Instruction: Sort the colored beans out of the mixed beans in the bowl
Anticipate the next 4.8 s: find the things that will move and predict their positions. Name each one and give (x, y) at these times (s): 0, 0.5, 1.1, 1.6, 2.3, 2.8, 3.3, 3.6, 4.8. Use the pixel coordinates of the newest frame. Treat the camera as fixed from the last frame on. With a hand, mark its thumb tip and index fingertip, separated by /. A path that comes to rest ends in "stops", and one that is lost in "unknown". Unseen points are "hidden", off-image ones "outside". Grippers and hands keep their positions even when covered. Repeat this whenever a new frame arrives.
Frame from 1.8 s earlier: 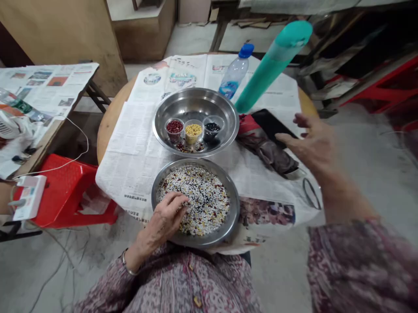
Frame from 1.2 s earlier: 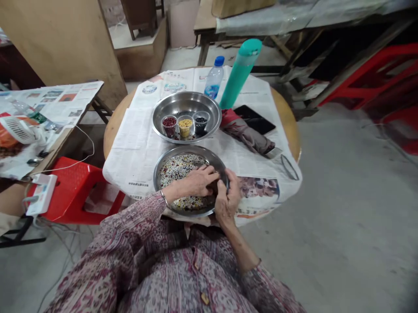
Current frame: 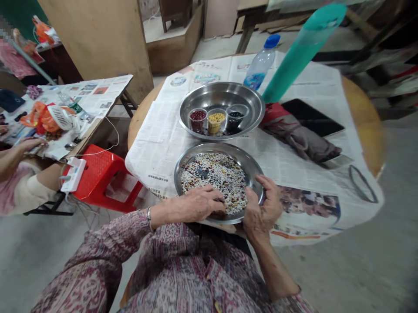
left hand: (218, 213)/(224, 214) (202, 168)/(208, 167) (229, 178)/(235, 174) (211, 190)/(213, 195) (202, 176)/(205, 170) (231, 187)/(243, 187) (209, 183)/(213, 185) (226, 200)/(240, 200) (233, 185)/(246, 168)

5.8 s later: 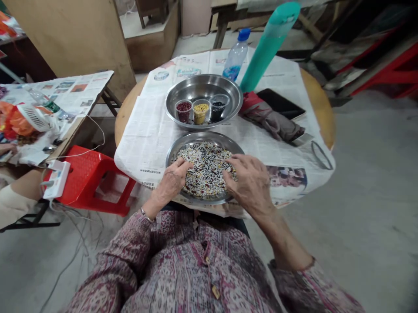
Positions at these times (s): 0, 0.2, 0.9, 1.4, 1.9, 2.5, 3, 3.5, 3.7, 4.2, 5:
left hand: (184, 168)/(194, 170) (184, 170)/(189, 173) (184, 175)/(182, 182) stops
right hand: (225, 171)/(222, 162) (218, 180)/(213, 170) (199, 165)/(191, 167) (193, 177)/(189, 177) (205, 171)/(199, 166) (204, 172)/(193, 173) (194, 184)/(189, 181) (186, 170)/(182, 164) (199, 188)/(194, 184) (193, 174)/(190, 173) (205, 180)/(201, 176)

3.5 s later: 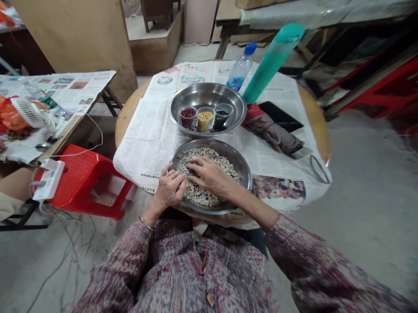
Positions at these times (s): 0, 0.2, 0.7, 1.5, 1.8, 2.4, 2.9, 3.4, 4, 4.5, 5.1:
mixed beans and grains: (208, 177) (203, 173) (204, 175) (204, 175) (203, 175) (202, 171) (204, 170) (202, 170) (205, 172) (202, 174) (198, 173)
right hand: (189, 176)/(184, 169) (201, 196)/(196, 191) (195, 181)/(192, 179) (207, 188)/(203, 184) (200, 174)/(190, 174) (204, 184)/(199, 185) (196, 179)/(191, 180) (197, 183)/(192, 184) (188, 173)/(182, 174) (214, 174)/(212, 171) (203, 168)/(198, 171)

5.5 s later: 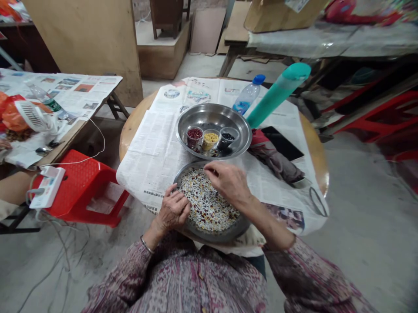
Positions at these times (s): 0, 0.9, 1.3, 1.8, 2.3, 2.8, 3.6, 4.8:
mixed beans and grains: (207, 201) (207, 201) (211, 193) (211, 200) stops
left hand: (189, 203)/(187, 210) (189, 203)/(188, 210) (189, 201)/(188, 208) (188, 200)/(188, 208) (187, 200)/(187, 207) (187, 201)/(187, 208) (187, 200)/(187, 208) (199, 186)/(204, 184)
right hand: (207, 170)/(203, 170) (198, 133)/(196, 133) (193, 212)/(192, 216) (186, 183)/(187, 177) (210, 179)/(208, 175) (211, 217)/(205, 218) (214, 204)/(208, 208) (210, 190)/(206, 186)

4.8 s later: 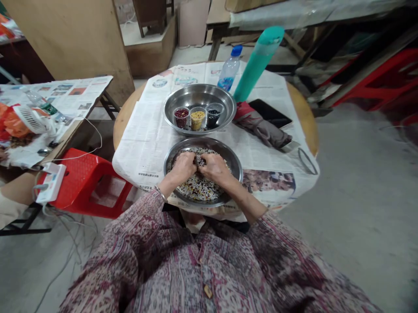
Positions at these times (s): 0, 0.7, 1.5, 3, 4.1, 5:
left hand: (191, 165)/(195, 162) (187, 181)/(193, 171) (201, 186)/(207, 181) (204, 191)/(204, 177) (215, 172)/(221, 161) (201, 192)/(211, 196)
right hand: (201, 167)/(197, 164) (213, 178)/(208, 172) (216, 180)/(205, 175) (225, 183)/(218, 180) (229, 178)/(222, 175) (229, 179)/(224, 175)

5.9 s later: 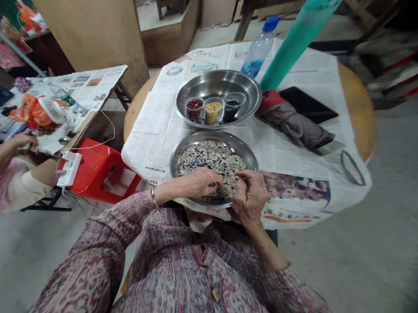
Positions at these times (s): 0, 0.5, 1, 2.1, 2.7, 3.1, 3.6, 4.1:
mixed beans and grains: (212, 169) (211, 173) (211, 169) (210, 171) (207, 168) (207, 174) (208, 174) (201, 171)
left hand: (214, 187)/(221, 190) (207, 160)/(214, 163) (208, 179)/(215, 180) (191, 172)/(194, 174) (185, 177)/(184, 181) stops
right hand: (241, 180)/(235, 176) (242, 180)/(236, 173) (241, 179)/(236, 173) (231, 177)/(228, 172) (193, 178)/(189, 179) (196, 157)/(196, 150) (184, 170)/(182, 168) (201, 179)/(198, 170)

